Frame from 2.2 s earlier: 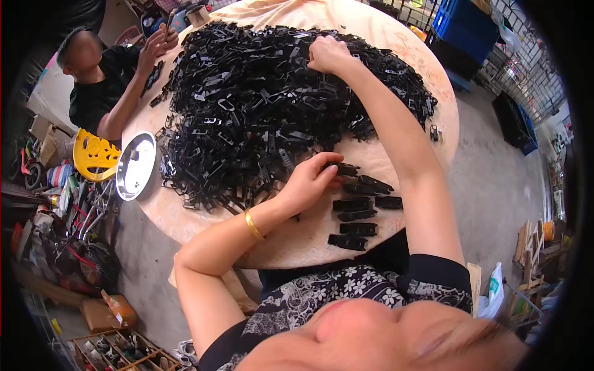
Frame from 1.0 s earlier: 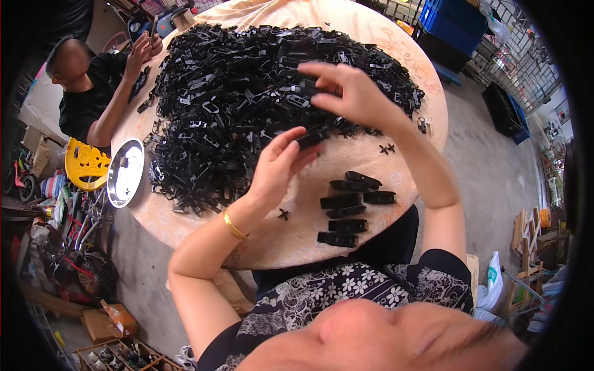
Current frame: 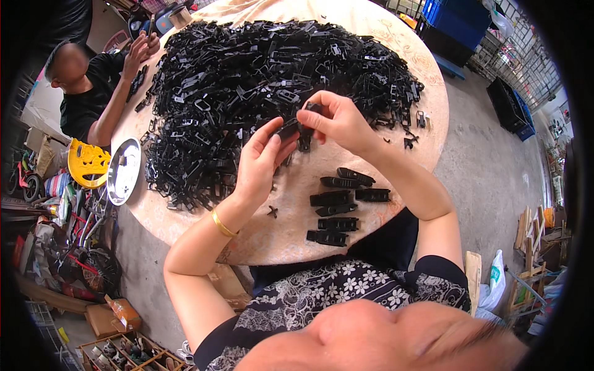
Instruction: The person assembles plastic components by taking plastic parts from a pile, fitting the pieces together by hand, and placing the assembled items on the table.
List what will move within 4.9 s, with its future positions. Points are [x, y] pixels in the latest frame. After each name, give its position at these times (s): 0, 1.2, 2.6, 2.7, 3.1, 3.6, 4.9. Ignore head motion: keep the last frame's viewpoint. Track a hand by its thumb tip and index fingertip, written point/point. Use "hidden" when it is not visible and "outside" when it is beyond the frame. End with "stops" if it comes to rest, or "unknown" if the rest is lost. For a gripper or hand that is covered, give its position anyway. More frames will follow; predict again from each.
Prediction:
black plastic clip: [289, 130] [277, 127] [342, 198] stops
black plastic clip: hidden hidden [341, 85] [340, 83] [286, 143] [290, 140] [287, 130]
black plastic insert: [308, 119] [282, 124] hidden hidden hidden hidden hidden
left hand: [276, 134]/[283, 120] [276, 130]/[273, 112] [277, 130]/[286, 123] [276, 130]/[285, 121] [272, 127]/[289, 122] [286, 143]/[289, 128] [275, 131]/[282, 122]
right hand: [299, 117]/[301, 113] [296, 130]/[292, 113] [339, 87]/[340, 77] [340, 87]/[340, 76] [295, 145]/[290, 136] [322, 99]/[327, 92] [304, 124]/[293, 113]

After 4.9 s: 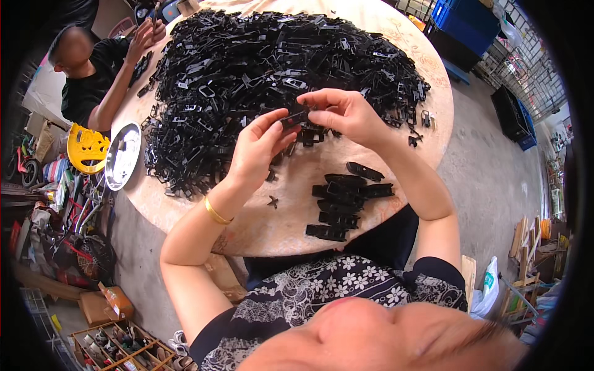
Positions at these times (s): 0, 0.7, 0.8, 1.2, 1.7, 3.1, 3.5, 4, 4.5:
black plastic clip: [293, 120] [293, 120] [293, 120] [286, 128] [276, 110] [297, 125] [349, 197] stops
black plastic insert: hidden hidden hidden hidden [311, 137] [302, 121] hidden hidden hidden
left hand: [280, 120]/[288, 112] [280, 122]/[286, 110] [279, 122]/[285, 110] [285, 128]/[289, 113] [261, 109]/[268, 97] [293, 130]/[292, 100] [324, 197]/[340, 180] [256, 97]/[255, 88] [263, 80]/[269, 71]
right hand: [311, 115]/[300, 103] [307, 127]/[301, 109] [307, 125]/[304, 107] [306, 138]/[298, 122] [313, 146]/[312, 130] [314, 128]/[302, 114] [321, 140]/[311, 139] [312, 146]/[310, 135] [310, 119]/[312, 107]

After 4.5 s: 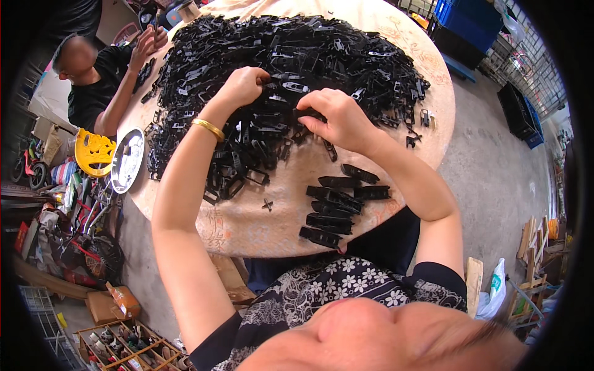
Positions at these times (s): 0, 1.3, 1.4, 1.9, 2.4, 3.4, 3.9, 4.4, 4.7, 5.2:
black plastic clip: [266, 81] [285, 119] [286, 120] [279, 129] [286, 126] [299, 135] [294, 127] [280, 128] [284, 128] [299, 165]
black plastic insert: hidden hidden hidden hidden [318, 118] [306, 109] [315, 124] [308, 127] [291, 123] hidden
left hand: [260, 85]/[266, 75] [271, 118]/[279, 107] [271, 118]/[279, 108] [280, 127]/[284, 113] [281, 128]/[283, 110] [285, 132]/[297, 125] [277, 127]/[288, 117] [281, 132]/[280, 113] [282, 132]/[282, 106] [314, 175]/[321, 160]
right hand: [304, 122]/[305, 110] [300, 120]/[290, 108] [301, 123]/[292, 111] [303, 137]/[292, 122] [316, 133]/[338, 129] [313, 120]/[306, 100] [308, 135]/[300, 115] [301, 141]/[293, 121] [302, 136]/[294, 123] [326, 155]/[326, 141]

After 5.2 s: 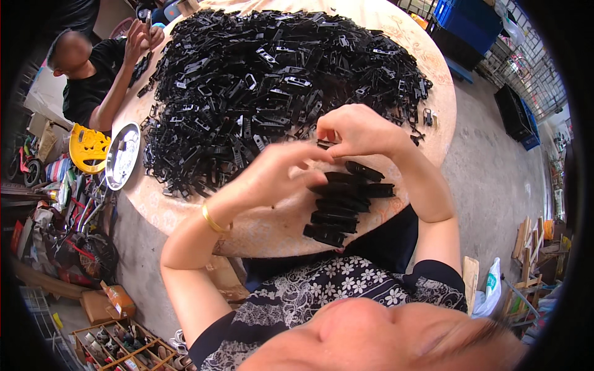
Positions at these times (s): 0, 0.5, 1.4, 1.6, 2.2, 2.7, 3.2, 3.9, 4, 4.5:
black plastic clip: [303, 161] [315, 195] stops
black plastic clip: hidden hidden [277, 80] [296, 111] [305, 112] [323, 157] [310, 133] [299, 126] [297, 130] [295, 126]
black plastic insert: hidden hidden hidden hidden hidden hidden [307, 51] [304, 124] [303, 123] [299, 120]
left hand: [318, 172]/[325, 156] [249, 99]/[251, 89] [278, 85]/[281, 68] [293, 119]/[293, 100] [283, 119]/[290, 98] [318, 158]/[324, 143] [296, 131]/[308, 122] [283, 123]/[293, 112] [289, 126]/[292, 112] [294, 128]/[295, 100]
right hand: [329, 152]/[329, 138] [313, 115]/[307, 110] [310, 104]/[312, 86] [307, 116]/[305, 99] [301, 129]/[295, 113] [341, 61]/[331, 50] [310, 63]/[305, 37] [311, 135]/[301, 120] [308, 140]/[296, 126] [313, 123]/[305, 121]

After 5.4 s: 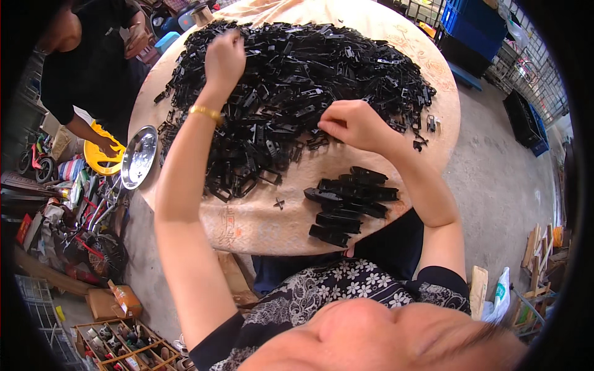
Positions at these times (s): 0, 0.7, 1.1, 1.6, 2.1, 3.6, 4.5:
black plastic clip: hidden hidden hidden hidden hidden [276, 129] [291, 134]
left hand: [244, 39]/[239, 35] [487, 297]/[494, 290] [474, 303]/[484, 295] [470, 283]/[472, 281] [287, 140]/[275, 93] [272, 135]/[266, 125] [298, 143]/[299, 127]
right hand: [323, 126]/[326, 123] [336, 152]/[308, 160] [320, 207]/[294, 221] [293, 261]/[275, 283] [356, 223]/[344, 219] [323, 149]/[320, 140] [304, 133]/[306, 129]

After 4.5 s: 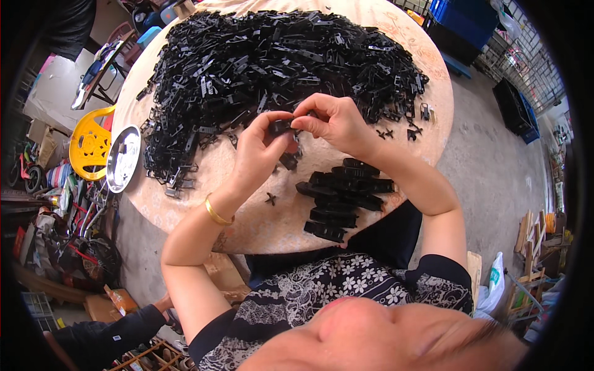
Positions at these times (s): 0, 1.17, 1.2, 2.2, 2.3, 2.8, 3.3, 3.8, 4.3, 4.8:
black plastic clip: [281, 126] [316, 154] [312, 149] [283, 120] stops
black plastic insert: hidden hidden hidden [302, 108] [303, 106] [297, 108] [292, 118] [291, 114] stops
left hand: [288, 135]/[289, 118] [300, 148]/[309, 131] [303, 152]/[311, 134] [274, 122]/[279, 112] [275, 122]/[278, 111] [275, 124]/[278, 110] stops
right hand: [295, 125]/[296, 120] [328, 119]/[342, 109] [328, 126]/[343, 114] [314, 108]/[313, 97] [315, 106]/[317, 97] [306, 110]/[309, 111] [303, 128]/[311, 120] [301, 122]/[310, 122] [300, 122]/[306, 123] [302, 123]/[308, 126]

